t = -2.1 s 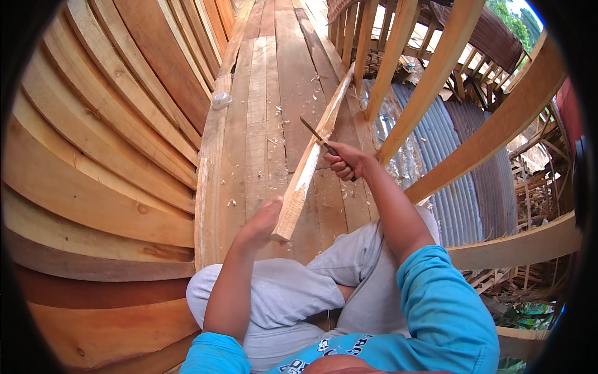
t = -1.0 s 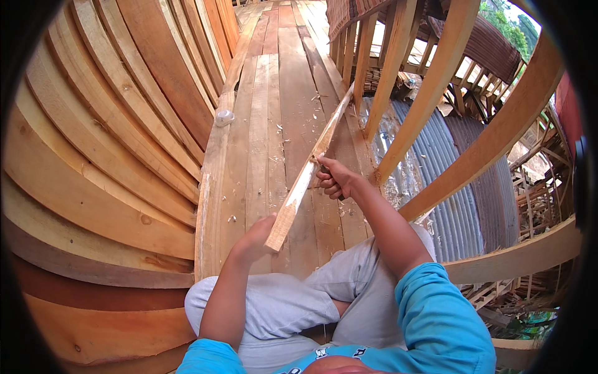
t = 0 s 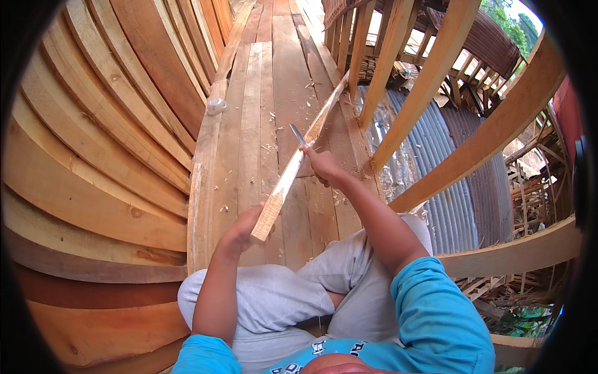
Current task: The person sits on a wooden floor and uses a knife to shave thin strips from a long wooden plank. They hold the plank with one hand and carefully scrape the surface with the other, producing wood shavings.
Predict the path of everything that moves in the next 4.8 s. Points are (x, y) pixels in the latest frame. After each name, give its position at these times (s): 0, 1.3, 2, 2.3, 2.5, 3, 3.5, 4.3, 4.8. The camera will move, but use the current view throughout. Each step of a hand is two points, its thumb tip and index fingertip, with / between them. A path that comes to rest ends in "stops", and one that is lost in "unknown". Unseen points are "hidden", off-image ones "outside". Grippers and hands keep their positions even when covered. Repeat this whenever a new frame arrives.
knife: (301, 138) (320, 175) (299, 195) (374, 139) (357, 154) (338, 195) (364, 180) (364, 155) (359, 161)
right hand: (306, 145)/(317, 169) (332, 185)/(346, 185) (320, 196)/(319, 194) (381, 159)/(384, 157) (368, 171)/(369, 170) (355, 204)/(356, 197) (362, 201)/(367, 195) (354, 175)/(359, 165) (355, 190)/(354, 188)

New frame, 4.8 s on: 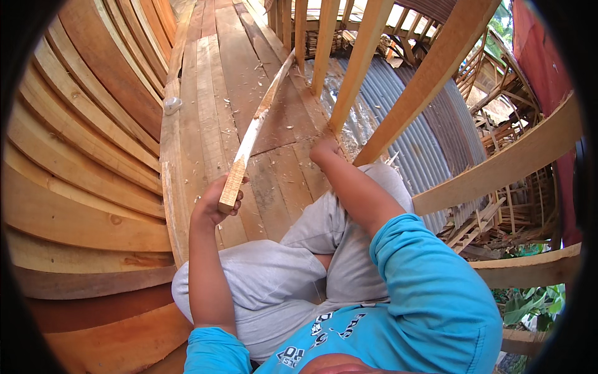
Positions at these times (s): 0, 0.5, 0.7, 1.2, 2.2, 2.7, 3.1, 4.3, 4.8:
knife: (317, 127) (313, 134) (311, 137) (294, 134) (237, 148) (247, 107) (264, 95) (254, 129) (256, 157)
left hand: (229, 172)/(245, 182) (231, 172)/(246, 181) (231, 173)/(245, 182) (231, 172)/(248, 183) (235, 171)/(252, 179) (234, 170)/(251, 179) (230, 164)/(253, 172) (233, 177)/(254, 179) (237, 185)/(257, 186)
right hand: (319, 156)/(318, 154) (316, 158)/(318, 156) (311, 154)/(310, 151) (305, 140)/(307, 142) (264, 157)/(252, 148) (268, 124)/(260, 111) (282, 111)/(278, 100) (273, 139)/(278, 153) (268, 146)/(276, 155)

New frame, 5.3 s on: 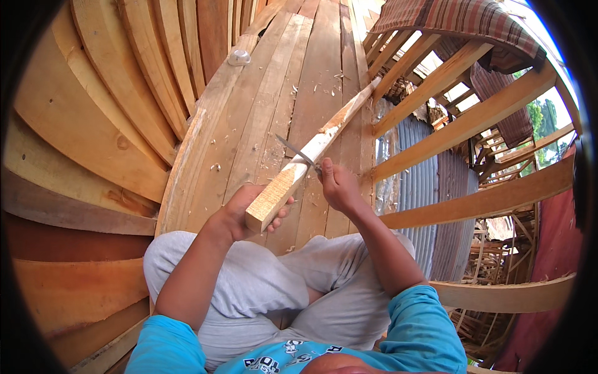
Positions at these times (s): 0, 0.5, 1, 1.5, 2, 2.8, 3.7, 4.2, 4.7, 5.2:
long wooden plank: (316, 147) (315, 149) (320, 150) (314, 146) (320, 146) (315, 150) (313, 148) (321, 150) (315, 146) (329, 147)
knife: (301, 153) (283, 176) (297, 159) (272, 167) (309, 139) (278, 163) (293, 149) (312, 136) (295, 147) (329, 129)
right hand: (321, 163)/(323, 181) (313, 170)/(317, 187) (322, 156)/(324, 173) (318, 156)/(321, 173) (332, 148)/(331, 166) (315, 157)/(320, 175) (330, 146)/(330, 162) (338, 143)/(336, 158) (331, 149)/(331, 165) (348, 139)/(346, 155)

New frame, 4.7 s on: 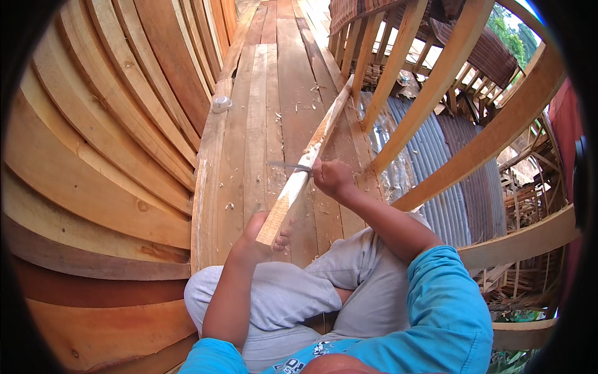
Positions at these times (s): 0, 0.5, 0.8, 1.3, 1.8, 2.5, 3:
long wooden plank: (307, 160) (320, 157) (319, 161) (315, 164) stops
knife: (294, 166) (320, 140) (298, 174) (289, 182) (299, 167) (321, 144) (312, 147)
right hand: (326, 157)/(332, 172) (340, 143)/(344, 158) (313, 166)/(323, 181) (317, 168)/(324, 180) (326, 157)/(332, 169) (338, 147)/(343, 152) (325, 155)/(339, 162)

